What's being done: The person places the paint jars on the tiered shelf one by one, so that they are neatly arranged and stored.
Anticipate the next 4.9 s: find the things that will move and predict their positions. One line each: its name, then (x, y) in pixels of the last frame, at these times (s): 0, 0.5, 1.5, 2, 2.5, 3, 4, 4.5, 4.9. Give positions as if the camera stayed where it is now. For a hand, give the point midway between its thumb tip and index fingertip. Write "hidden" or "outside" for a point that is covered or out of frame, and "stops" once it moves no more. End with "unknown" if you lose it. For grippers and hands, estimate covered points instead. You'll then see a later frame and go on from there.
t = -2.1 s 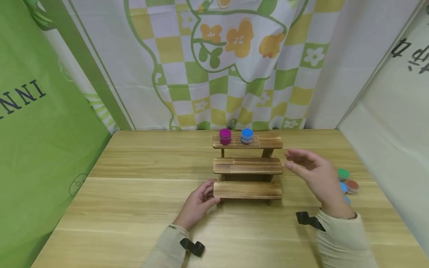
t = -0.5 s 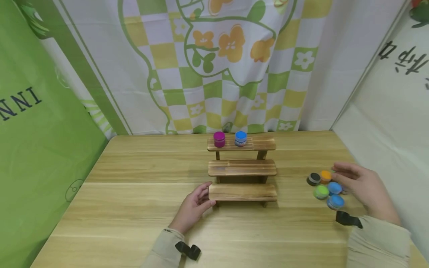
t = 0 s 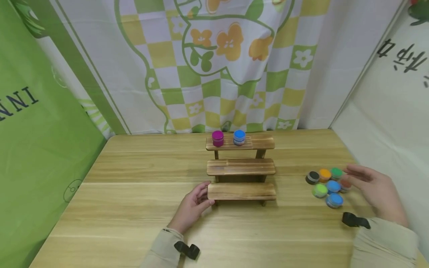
paint jar with red-brown lid: (345, 185) (345, 185) (345, 184) (348, 180) (348, 172) (338, 165) (317, 159) (313, 157) (308, 154)
right hand: (346, 169) (351, 174) (345, 178) (346, 175) (346, 168) (337, 163) (317, 156) (314, 153) (309, 151)

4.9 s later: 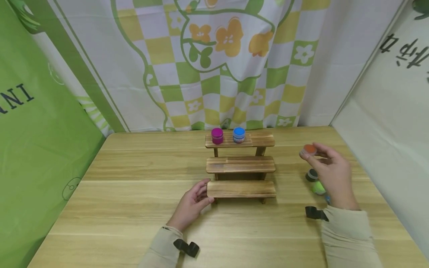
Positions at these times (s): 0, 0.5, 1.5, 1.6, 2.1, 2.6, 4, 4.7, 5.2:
paint jar with red-brown lid: (308, 152) (304, 149) (285, 145) (285, 144) (276, 140) (271, 137) (263, 134) stops
right hand: (309, 148) (305, 147) (286, 143) (286, 142) (278, 138) (272, 135) (269, 135) (278, 140) (283, 144)

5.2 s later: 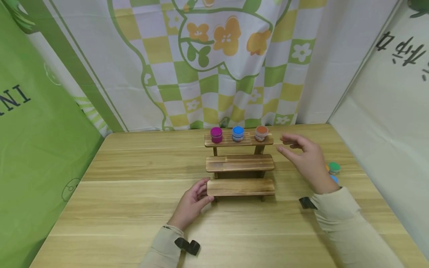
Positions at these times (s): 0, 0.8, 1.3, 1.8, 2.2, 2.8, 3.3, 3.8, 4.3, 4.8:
right hand: (281, 142) (292, 153) (309, 157) (322, 160) (334, 165) (337, 181) (336, 187) stops

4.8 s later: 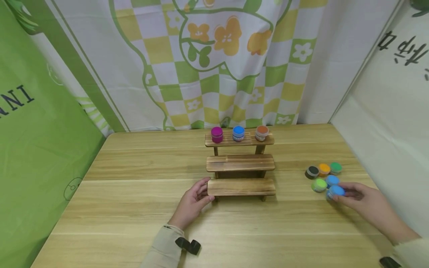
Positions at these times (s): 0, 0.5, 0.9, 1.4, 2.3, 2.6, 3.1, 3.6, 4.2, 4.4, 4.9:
paint jar with light blue lid: (336, 193) (336, 189) (329, 185) (319, 180) (300, 176) (293, 174) (281, 171) (269, 169) (256, 164) (252, 163) (243, 161)
right hand: (336, 191) (336, 186) (331, 183) (320, 178) (300, 174) (293, 171) (281, 170) (270, 167) (257, 163) (254, 162) (243, 162)

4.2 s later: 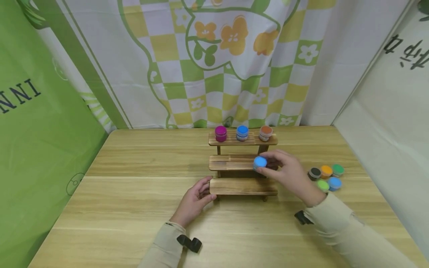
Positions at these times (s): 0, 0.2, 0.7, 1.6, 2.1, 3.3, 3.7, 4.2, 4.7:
paint jar with light blue lid: (260, 164) (256, 162) (246, 161) (229, 160) (224, 160) stops
right hand: (261, 163) (257, 162) (247, 161) (230, 160) (225, 160) (224, 160) (226, 160) (232, 160) (239, 163)

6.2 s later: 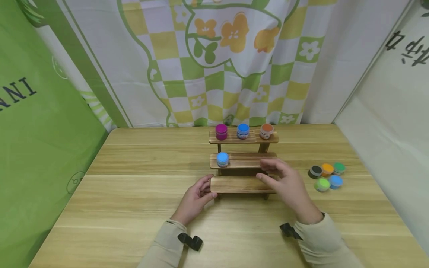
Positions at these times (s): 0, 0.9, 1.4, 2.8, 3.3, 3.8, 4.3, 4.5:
right hand: (261, 167) (286, 163) (298, 161) (334, 165) (335, 172) (334, 177) stops

